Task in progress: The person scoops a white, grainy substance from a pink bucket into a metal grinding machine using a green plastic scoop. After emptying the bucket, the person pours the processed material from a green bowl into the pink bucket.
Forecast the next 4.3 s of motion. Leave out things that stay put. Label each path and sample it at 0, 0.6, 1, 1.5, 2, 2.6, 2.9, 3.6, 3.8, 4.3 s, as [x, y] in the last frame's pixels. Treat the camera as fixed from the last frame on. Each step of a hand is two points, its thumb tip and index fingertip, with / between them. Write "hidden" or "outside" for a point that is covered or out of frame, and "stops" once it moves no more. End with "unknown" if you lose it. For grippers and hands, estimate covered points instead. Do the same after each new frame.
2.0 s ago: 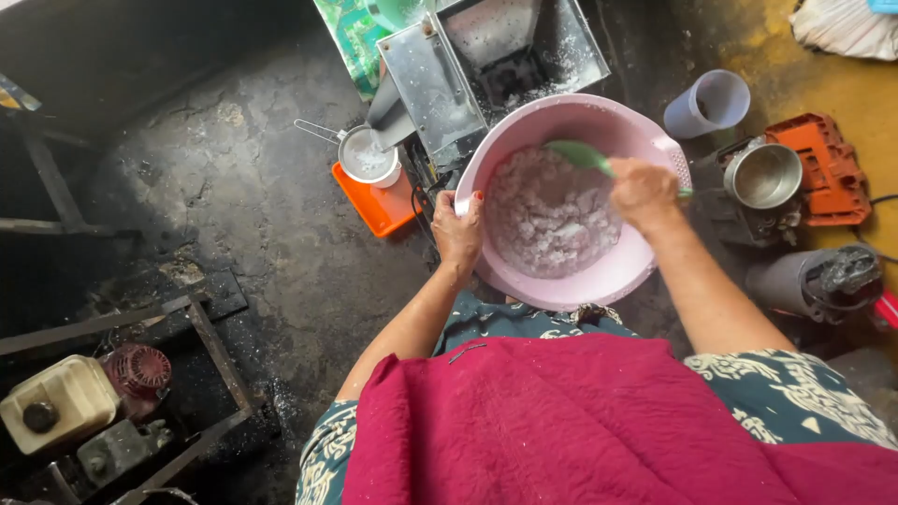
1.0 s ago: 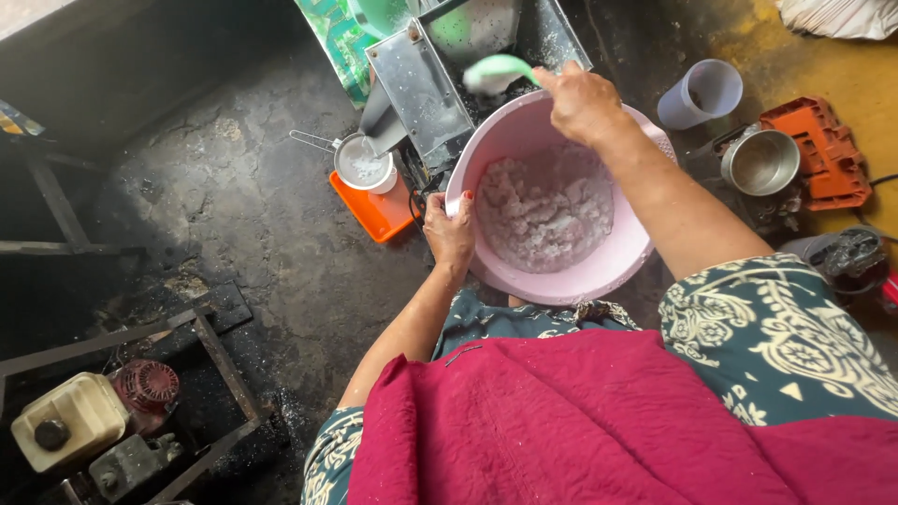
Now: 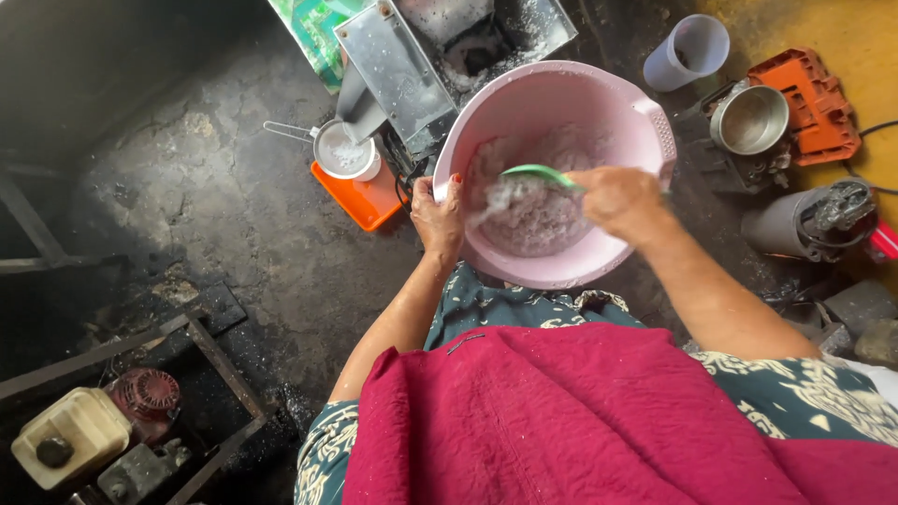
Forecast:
green plastic scoop: [553, 175] [559, 186] [585, 120] [521, 18] [591, 132] [565, 153] [633, 208] [535, 251] [507, 211] [546, 236]
right hand: [592, 186]/[589, 187] [577, 201]/[565, 181] [617, 132]/[594, 122] [573, 71]/[542, 26] [630, 161]/[619, 151] [606, 177]/[593, 164] [657, 211]/[681, 220] [561, 254]/[550, 254] [530, 224]/[525, 224] [564, 241]/[566, 235]

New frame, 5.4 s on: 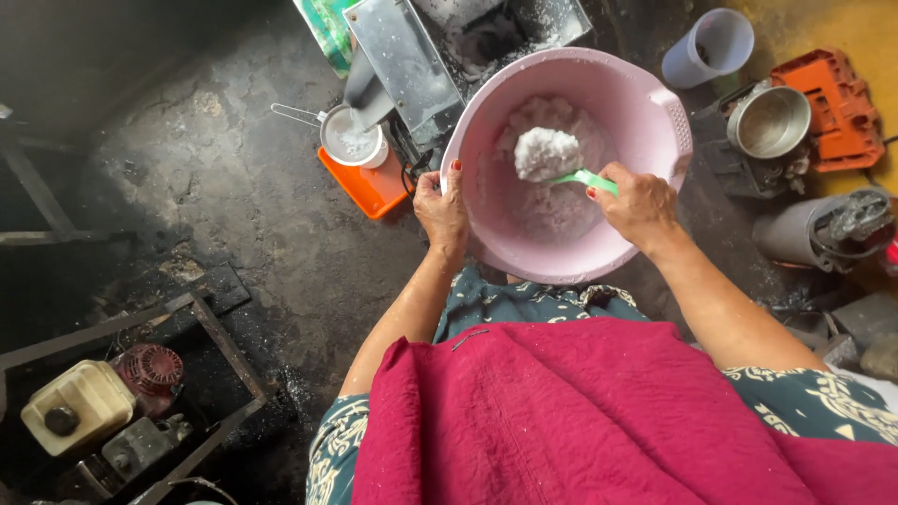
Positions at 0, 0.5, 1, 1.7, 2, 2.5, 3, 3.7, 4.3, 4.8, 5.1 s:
green plastic scoop: [577, 175] [520, 13] [591, 147] [551, 186] [570, 95] [566, 13] [537, 205] [560, 48] [477, 31] [483, 8] [519, 20]
left hand: [457, 163]/[447, 181] [444, 163]/[436, 186] [444, 168]/[437, 185] [446, 167]/[438, 182] [447, 167]/[439, 182] [445, 166]/[440, 189] [448, 161]/[440, 180] [451, 163]/[443, 182] [449, 178]/[447, 206] [453, 181]/[453, 209] [456, 180]/[459, 208]
right hand: [597, 192]/[603, 185] [571, 56]/[560, 39] [608, 181]/[614, 177] [573, 203]/[561, 187] [601, 117]/[583, 93] [614, 57]/[600, 27] [549, 218]/[541, 202] [575, 92]/[563, 48] [494, 18]/[502, 28] [537, 3]/[500, 6] [561, 20]/[562, 25]

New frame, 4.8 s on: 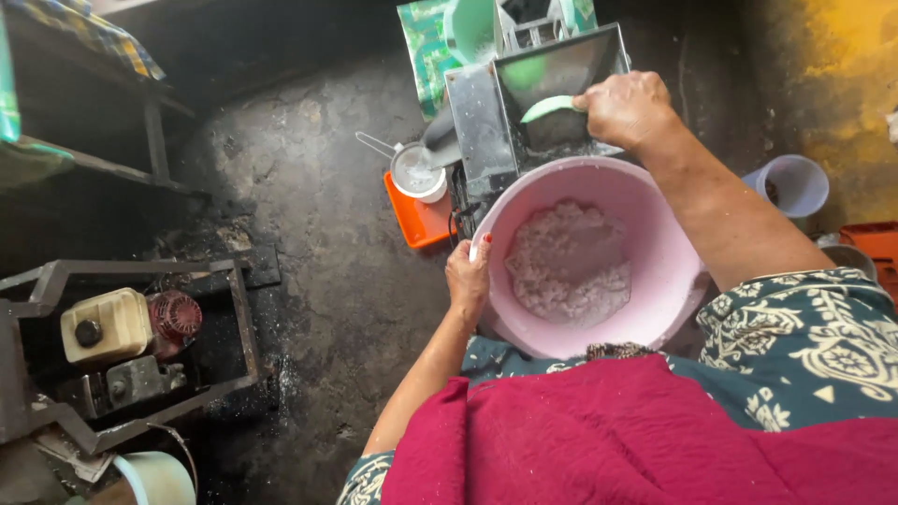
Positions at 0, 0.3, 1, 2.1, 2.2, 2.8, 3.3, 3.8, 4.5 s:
pink plastic basin: [589, 258] [592, 259] [600, 262] [606, 261] [608, 261] [616, 262] [605, 255] stops
green plastic scoop: [556, 104] [584, 122] [649, 217] [647, 201] [648, 199] [658, 197] [655, 193] [628, 187] [567, 280]
left hand: [487, 237]/[480, 261] [490, 237]/[485, 261] [500, 247]/[484, 253] [506, 243]/[491, 237] [509, 241]/[491, 233] [518, 235]/[499, 236] [514, 227]/[499, 231] [507, 229]/[503, 238] [502, 234]/[504, 237]
right hand: [602, 113]/[572, 106] [620, 131]/[621, 135] [688, 248]/[677, 229] [669, 223]/[694, 220] [670, 224]/[693, 218] [682, 228]/[708, 231] [675, 220]/[702, 227] [654, 211]/[655, 198] [598, 267]/[598, 278]

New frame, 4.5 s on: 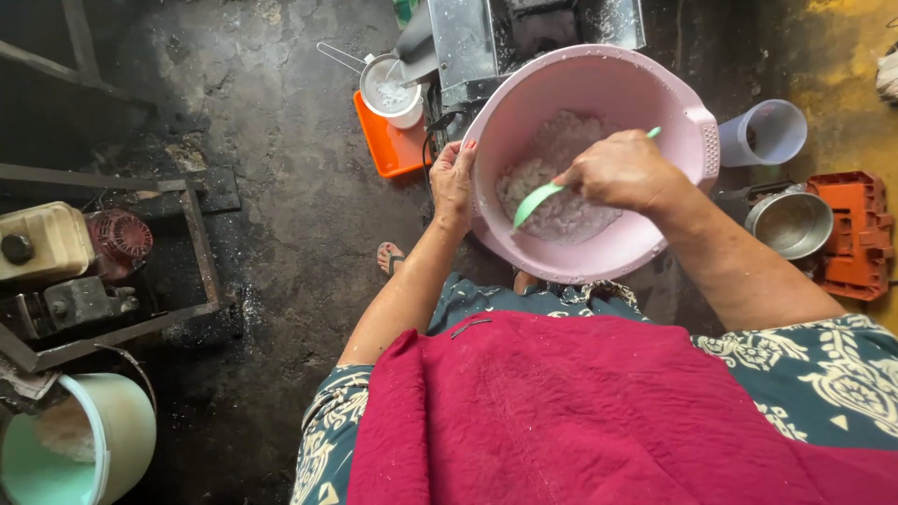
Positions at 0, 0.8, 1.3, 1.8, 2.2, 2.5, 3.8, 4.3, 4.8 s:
green plastic scoop: [543, 194] [572, 180] [568, 198] [622, 114] [588, 6] [630, 80] [632, 84] [595, 5] [563, 206]
left hand: [477, 143]/[479, 147] [471, 144]/[473, 150] [471, 146]/[473, 152] [471, 145]/[472, 153] [472, 145]/[473, 158] [475, 144]/[475, 156] [469, 153]/[468, 166] [465, 161]/[466, 174] [471, 152]/[471, 161]
right hand: [578, 179]/[576, 192] [604, 194]/[587, 183] [582, 204]/[572, 197] [651, 127]/[638, 114] [631, 36]/[605, 9] [683, 94]/[649, 81] [652, 105]/[639, 84] [654, 61]/[627, 17] [578, 229]/[570, 211]

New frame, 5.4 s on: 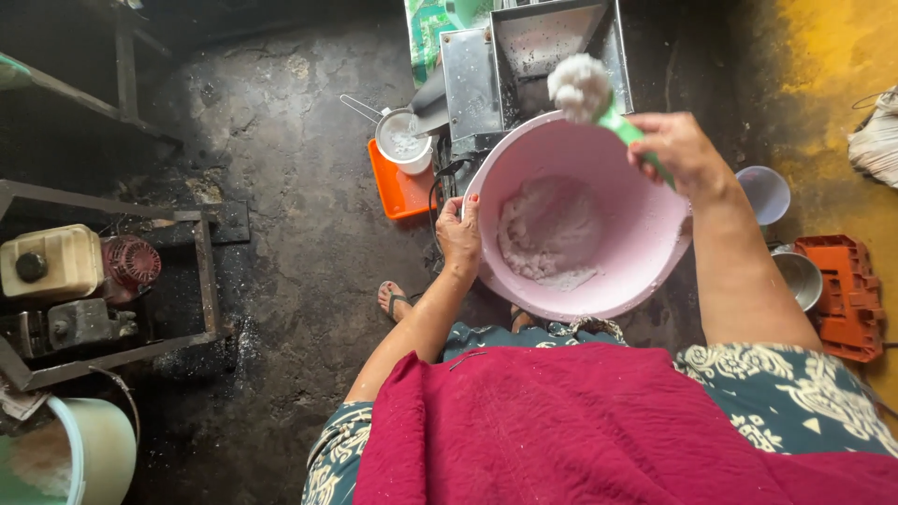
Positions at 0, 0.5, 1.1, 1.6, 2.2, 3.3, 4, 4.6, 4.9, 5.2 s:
pink plastic basin: [578, 215] [578, 217] [588, 209] [588, 206] [579, 213] [600, 208] [584, 214] [572, 214] [577, 214] [588, 209]
green plastic scoop: [610, 119] [601, 90] [630, 189] [565, 245] [609, 84] [641, 232] [611, 187] [610, 72] [626, 155] [615, 197]
left hand: [471, 196]/[472, 203] [474, 195]/[471, 208] [482, 188]/[481, 195] [478, 193]/[477, 199] [478, 197]/[476, 211] [534, 223]/[518, 190] [507, 219]/[490, 198] [491, 224]/[478, 206] [499, 221]/[485, 196] [513, 220]/[500, 204]
right hand: [633, 148]/[620, 120] [642, 126]/[630, 93] [678, 206]/[653, 198] [588, 258]/[577, 244] [628, 124]/[620, 84] [663, 242]/[662, 243] [633, 216]/[617, 188] [648, 130]/[637, 85] [663, 199]/[648, 171] [660, 219]/[644, 204]

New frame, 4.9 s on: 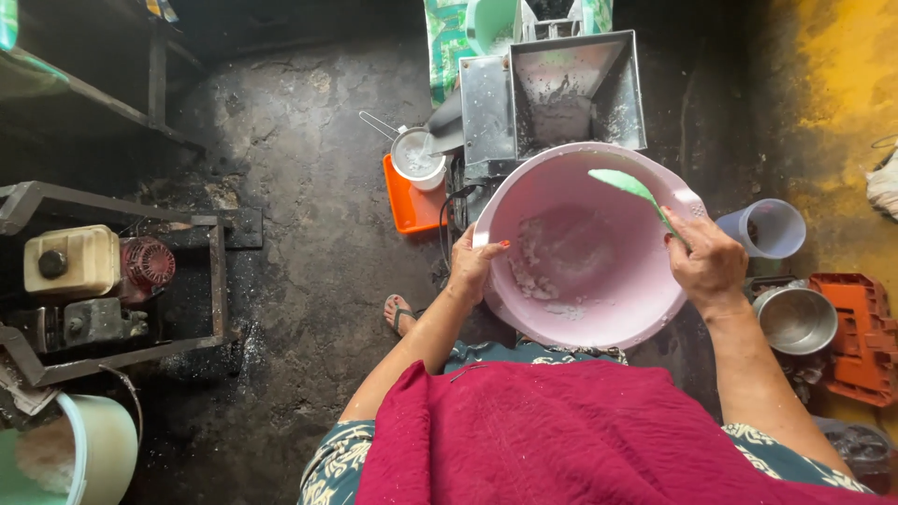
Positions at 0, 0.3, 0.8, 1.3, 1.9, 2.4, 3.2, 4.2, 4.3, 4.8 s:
pink plastic basin: [588, 245] [599, 241] [599, 245] [601, 246] [645, 205] outside outside [614, 6] stops
green plastic scoop: [640, 191] [627, 231] [577, 259] [601, 254] [665, 163] outside outside [599, 69] [599, 86] [623, 63]
left hand: [509, 248]/[497, 222] [524, 248]/[511, 230] [523, 238]/[509, 222] [526, 238]/[513, 230] [527, 230]/[525, 197] [509, 29]/outside [494, 37]/outside [486, 69]/[473, 22] [483, 77]/[480, 18] [483, 77]/[480, 19]
right hand: [676, 237]/[661, 208] [672, 256]/[655, 239] [618, 262]/[598, 257] [645, 267]/[621, 256] [711, 224]/[690, 172] [688, 4]/outside [658, 6]/outside [641, 82]/[617, 55] [650, 92]/[613, 78] [664, 73]/[633, 52]

